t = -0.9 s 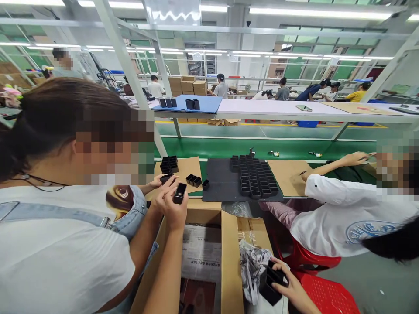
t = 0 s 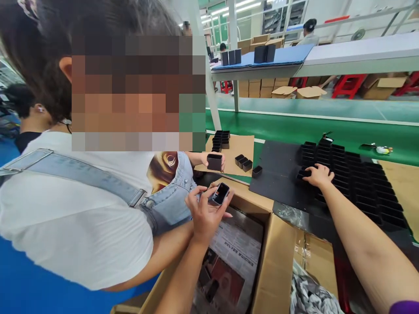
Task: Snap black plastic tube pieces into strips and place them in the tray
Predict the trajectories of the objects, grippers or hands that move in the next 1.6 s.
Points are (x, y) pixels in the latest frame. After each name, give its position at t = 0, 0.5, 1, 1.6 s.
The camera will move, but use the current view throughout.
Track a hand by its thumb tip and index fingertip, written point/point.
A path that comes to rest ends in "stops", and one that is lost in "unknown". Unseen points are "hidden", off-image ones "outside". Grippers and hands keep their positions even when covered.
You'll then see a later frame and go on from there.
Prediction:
single black plastic tube piece: (220, 194) (215, 183) (212, 174) (214, 172)
left hand: (224, 196)/(215, 190) (218, 183)/(212, 176) (217, 175)/(212, 167) (217, 171)/(213, 163)
right hand: (304, 177)/(304, 173) (279, 225)/(276, 216) (251, 264)/(247, 246) (253, 260)/(247, 245)

